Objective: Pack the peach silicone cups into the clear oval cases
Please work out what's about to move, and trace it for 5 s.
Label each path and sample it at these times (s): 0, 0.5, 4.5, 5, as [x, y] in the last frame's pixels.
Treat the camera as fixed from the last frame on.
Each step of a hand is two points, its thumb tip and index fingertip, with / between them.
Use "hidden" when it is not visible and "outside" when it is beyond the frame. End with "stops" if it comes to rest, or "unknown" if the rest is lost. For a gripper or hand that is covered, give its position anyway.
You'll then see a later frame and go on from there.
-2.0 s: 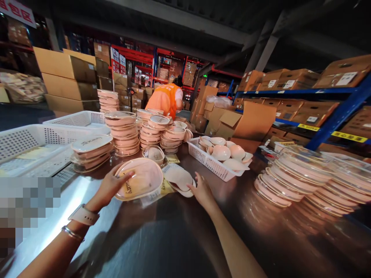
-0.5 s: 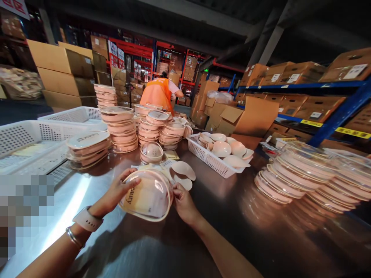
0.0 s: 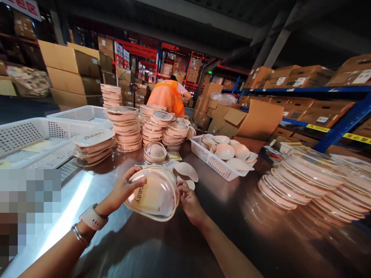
clear oval beauty case: [152, 193] [149, 183] [124, 174] [124, 174]
pair of peach silicone cups: [187, 175] [187, 175] [166, 206] [226, 146]
yellow and white beauty packet: [151, 195] [181, 169] hidden hidden
left hand: [148, 177]/[144, 173] [141, 171]/[136, 168] unknown
right hand: [173, 192]/[174, 197] [190, 176]/[191, 177] [173, 226]/[165, 231] [233, 145]/[230, 149]

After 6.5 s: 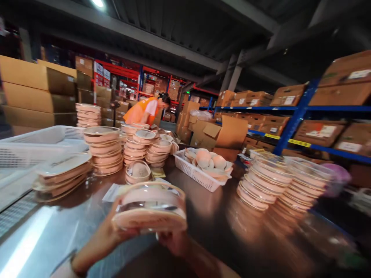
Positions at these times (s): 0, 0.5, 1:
clear oval beauty case: [151, 208] [173, 231] [252, 213]
left hand: [135, 223]/[132, 193] [137, 238]/[144, 214] [130, 253]/[144, 231]
right hand: [168, 212]/[153, 228] [194, 246]/[198, 216] [256, 226]/[251, 211]

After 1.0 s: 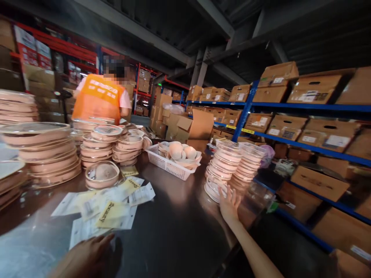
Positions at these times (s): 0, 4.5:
clear oval beauty case: [103, 175] [103, 211]
pair of peach silicone cups: [103, 175] [108, 213]
left hand: [99, 262]/[117, 233] [87, 217]/[77, 207]
right hand: [220, 200]/[216, 188] [149, 207]/[139, 207]

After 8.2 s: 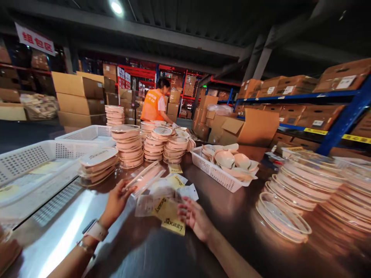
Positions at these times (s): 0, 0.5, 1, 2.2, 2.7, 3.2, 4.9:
clear oval beauty case: [145, 179] [187, 227] [167, 211] [289, 205] stops
clear oval beauty case: [99, 159] [99, 159] [99, 159] [97, 160] [130, 203] [150, 230] [152, 254]
yellow and white beauty packet: [174, 219] [174, 219] [174, 219] [174, 219] [178, 220] [203, 217] [203, 217]
left hand: [135, 186]/[137, 184] [167, 240]/[164, 201] [154, 213]/[156, 196] [106, 164]/[102, 168] [123, 211]/[126, 207] [142, 246]/[139, 204] unknown

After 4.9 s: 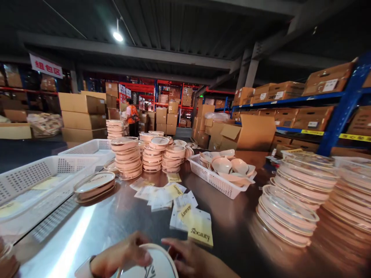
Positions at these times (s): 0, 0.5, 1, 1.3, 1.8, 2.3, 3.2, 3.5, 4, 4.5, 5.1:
clear oval beauty case: [148, 265] [151, 249] [169, 227] [162, 224] [166, 219] [168, 233] [136, 178] stops
pair of peach silicone cups: hidden hidden hidden [161, 229] [164, 228] [165, 241] [162, 221] [163, 220] [159, 225] [141, 221] [179, 239]
yellow and white beauty packet: hidden hidden hidden hidden hidden hidden hidden [166, 236] [162, 248] [186, 212] hidden
right hand: [170, 268]/[158, 255] [174, 251]/[177, 257] [161, 269]/[160, 270] [190, 212]/[185, 214] [184, 230]/[184, 206] unknown

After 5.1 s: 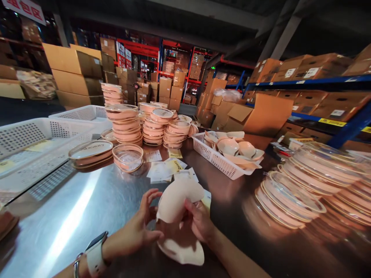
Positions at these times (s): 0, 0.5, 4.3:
clear oval beauty case: [128, 157] [128, 157] [187, 221]
pair of peach silicone cups: [179, 216] [183, 202] [244, 148]
left hand: [163, 232]/[161, 190] [159, 228]/[162, 222] [152, 193]/[159, 193]
right hand: [183, 198]/[176, 205] [206, 177]/[207, 178] [224, 230]/[218, 216]

